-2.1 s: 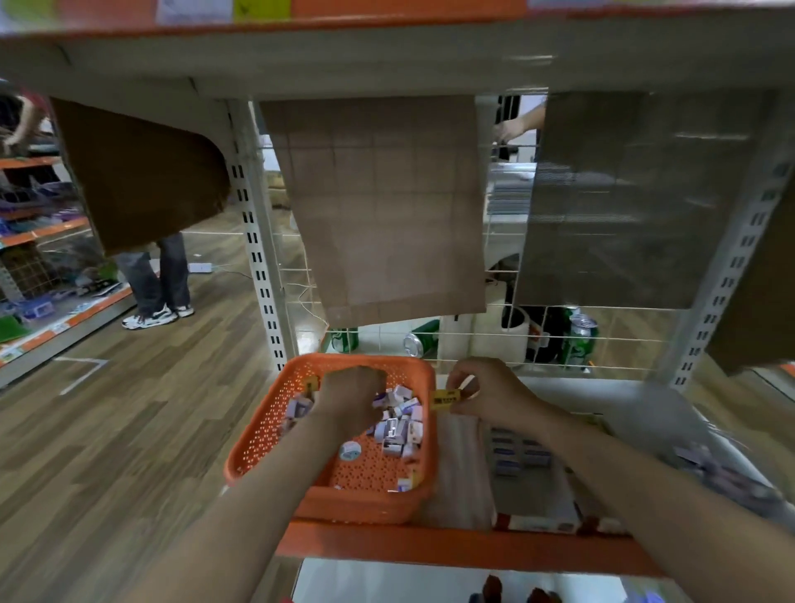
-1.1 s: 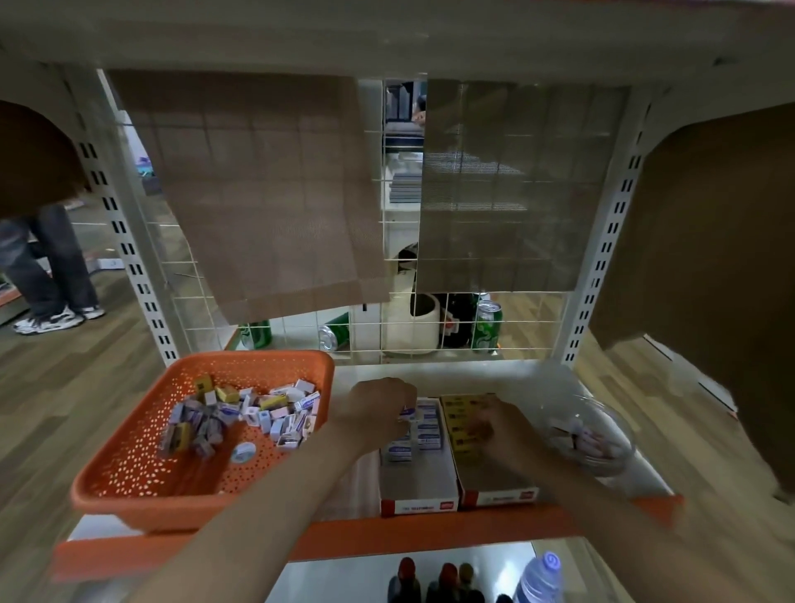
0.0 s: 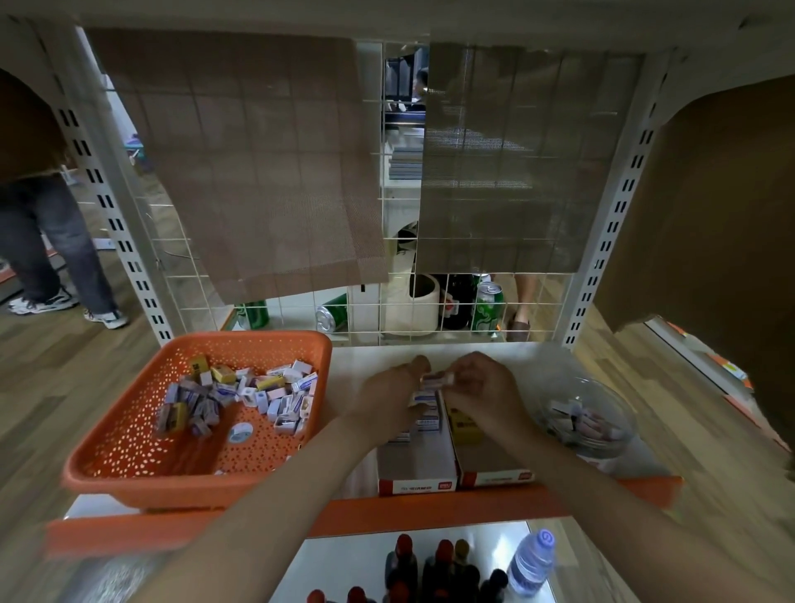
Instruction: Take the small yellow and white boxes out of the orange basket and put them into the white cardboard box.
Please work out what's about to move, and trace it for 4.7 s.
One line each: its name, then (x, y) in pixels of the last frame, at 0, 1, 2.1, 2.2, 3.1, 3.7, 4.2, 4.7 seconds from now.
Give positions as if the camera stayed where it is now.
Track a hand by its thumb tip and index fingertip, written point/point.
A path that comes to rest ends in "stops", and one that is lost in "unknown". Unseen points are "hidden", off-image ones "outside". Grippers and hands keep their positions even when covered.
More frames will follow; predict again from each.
small white and blue box: (434, 380) (430, 427) hidden hidden hidden hidden hidden hidden
small white box with dark label: hidden hidden hidden hidden hidden hidden (272, 420) (282, 388)
left hand: (428, 397)/(431, 365) (378, 441)/(383, 427) (377, 441)/(381, 426) (375, 439)/(380, 426) (318, 373)/(327, 353) (197, 392)/(213, 379) (212, 402)/(224, 391) (253, 399)/(262, 383)
right hand: (443, 395)/(449, 382) (415, 430)/(414, 418) (420, 426)/(410, 422) (420, 419)/(410, 413) (352, 374)/(346, 367) (277, 407)/(276, 406) (272, 419)/(272, 413) (291, 400)/(280, 384)

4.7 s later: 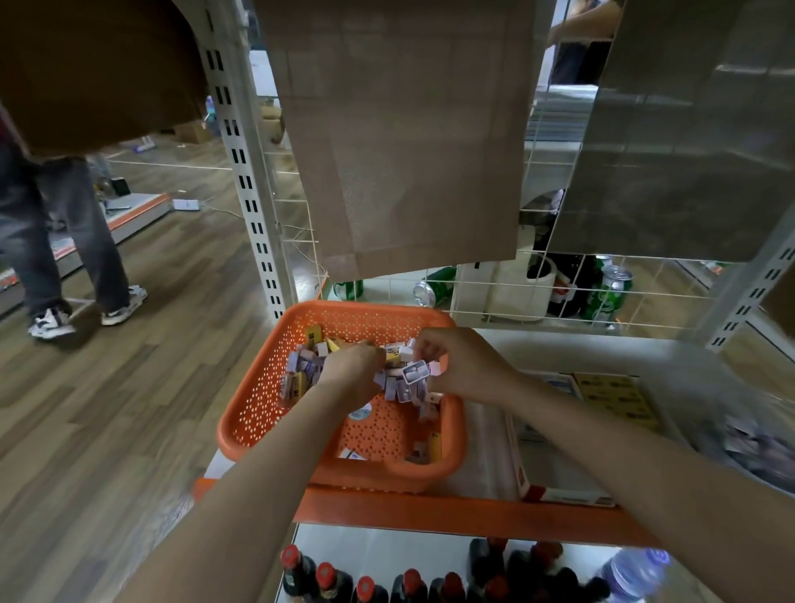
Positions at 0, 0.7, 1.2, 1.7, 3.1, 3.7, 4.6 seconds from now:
small white box with dark label: (416, 370) (440, 348) (552, 368) (765, 393) hidden hidden hidden
small white box with blue label: (379, 379) (400, 354) (505, 367) (599, 388) (783, 403) hidden hidden
left hand: (373, 376)/(378, 360) (402, 361)/(408, 344) (499, 383)/(509, 359) (608, 394)/(616, 365) (611, 394)/(604, 379) (542, 373)/(534, 359) (316, 390)/(317, 373)
right hand: (424, 384)/(415, 366) (441, 360)/(442, 344) (553, 389)/(553, 365) (766, 405)/(763, 386) (781, 415)/(781, 404) (683, 386)/(675, 369) (414, 374)/(407, 363)

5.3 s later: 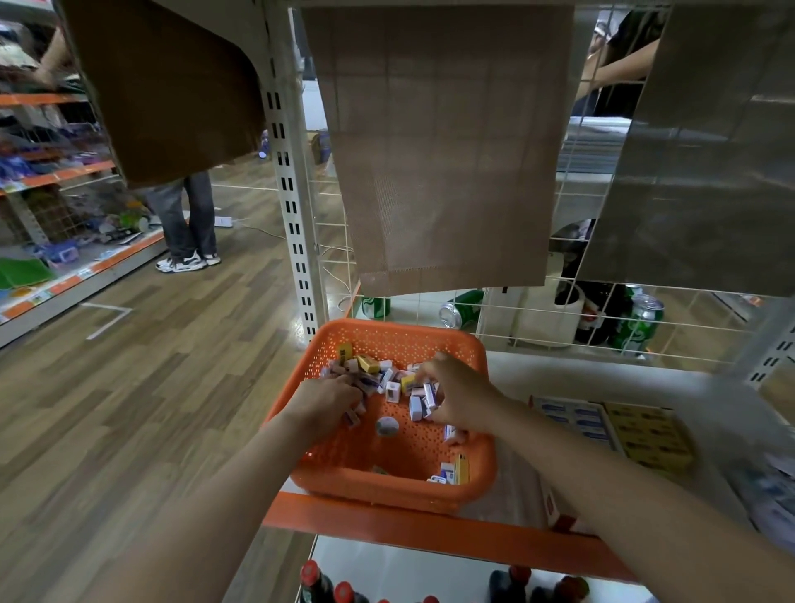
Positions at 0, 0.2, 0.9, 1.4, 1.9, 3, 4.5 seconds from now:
small white and blue box: hidden hidden (400, 390) (486, 375) (552, 414) (549, 427) (617, 459)
small white and blue box: hidden (433, 396) (464, 386) hidden hidden (598, 475) (610, 474)
left hand: (352, 401)/(364, 394) (364, 393)/(380, 377) (399, 389)/(403, 373) (487, 375)/(489, 361) (555, 408)/(556, 390) (556, 422)/(556, 403) (554, 419)/(558, 393)
right hand: (428, 412)/(413, 379) (434, 414)/(416, 387) (460, 410)/(447, 372) (565, 392)/(569, 376) (627, 451)/(619, 451) (595, 472)/(584, 451) (612, 461)/(618, 454)

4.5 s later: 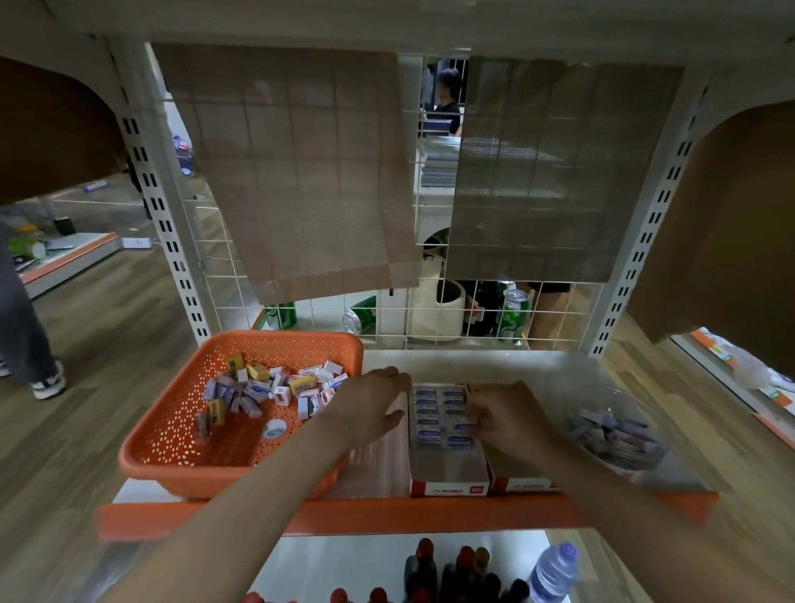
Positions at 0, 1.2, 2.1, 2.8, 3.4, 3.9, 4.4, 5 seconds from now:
small white box with dark label: hidden hidden (321, 385) (327, 379) (392, 386) (535, 396) (637, 417) hidden
small white box with blue label: hidden hidden hidden (287, 400) (343, 382) (451, 394) (501, 409) (481, 404)
left hand: (407, 400)/(414, 378) (275, 386)/(286, 369) (276, 402)/(286, 381) (283, 413)/(290, 384) (347, 395)/(357, 356) (458, 405)/(463, 373) (511, 418)/(515, 387) (488, 413)/(493, 361)
right hand: (461, 430)/(466, 423) (336, 376)/(328, 371) (315, 403)/(309, 375) (326, 390)/(311, 373) (376, 403)/(377, 380) (523, 411)/(532, 397) (617, 424)/(628, 410) (487, 415)/(486, 399)

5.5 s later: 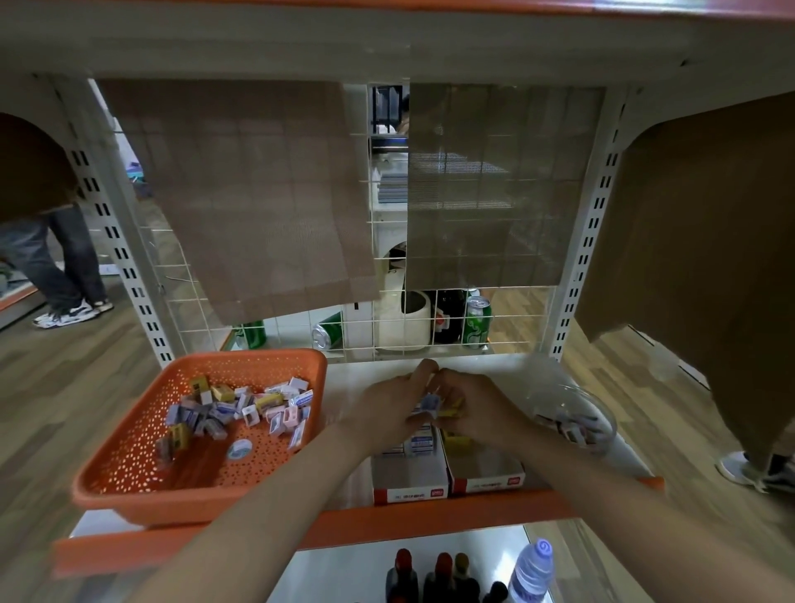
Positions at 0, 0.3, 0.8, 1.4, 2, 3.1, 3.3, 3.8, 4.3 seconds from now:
small white box with blue label: (430, 400) (442, 398) (479, 384) (530, 392) (540, 410) hidden hidden hidden hidden
left hand: (434, 409)/(437, 361) (436, 402)/(439, 350) (423, 406)/(433, 367) (434, 409)/(448, 376) (439, 409)/(454, 377) (196, 428)/(214, 411) (204, 425)/(220, 408) (211, 426)/(226, 411) (211, 425)/(225, 410)
right hand: (428, 423)/(423, 394) (435, 405)/(434, 396) (479, 381)/(467, 371) (546, 389)/(527, 380) (563, 385)/(543, 385) (280, 415)/(282, 409) (285, 417)/(280, 418) (270, 446)/(260, 418) (273, 427)/(255, 412)

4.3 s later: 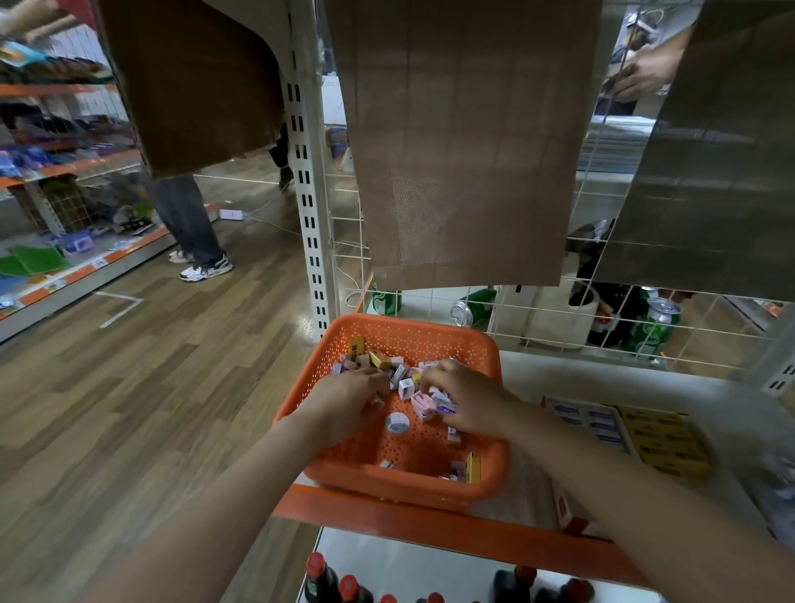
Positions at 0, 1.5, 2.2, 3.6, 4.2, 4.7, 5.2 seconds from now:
small white and blue box: (443, 407) (488, 367) (657, 436) hidden hidden hidden hidden
small yellow box: hidden (431, 382) (550, 395) (549, 406) (578, 408) (668, 415) (699, 435)
left hand: (383, 396)/(393, 382) (431, 380)/(433, 372) (537, 400)/(548, 392) (543, 413)/(551, 399) (549, 416)/(554, 384) (553, 412)/(559, 390) (577, 421)/(587, 405)
right hand: (442, 411)/(422, 389) (488, 377)/(481, 369) (651, 446)/(651, 437) (571, 436)/(579, 405) (577, 423)/(590, 404) (664, 431)/(675, 413) (703, 431)/(707, 421)

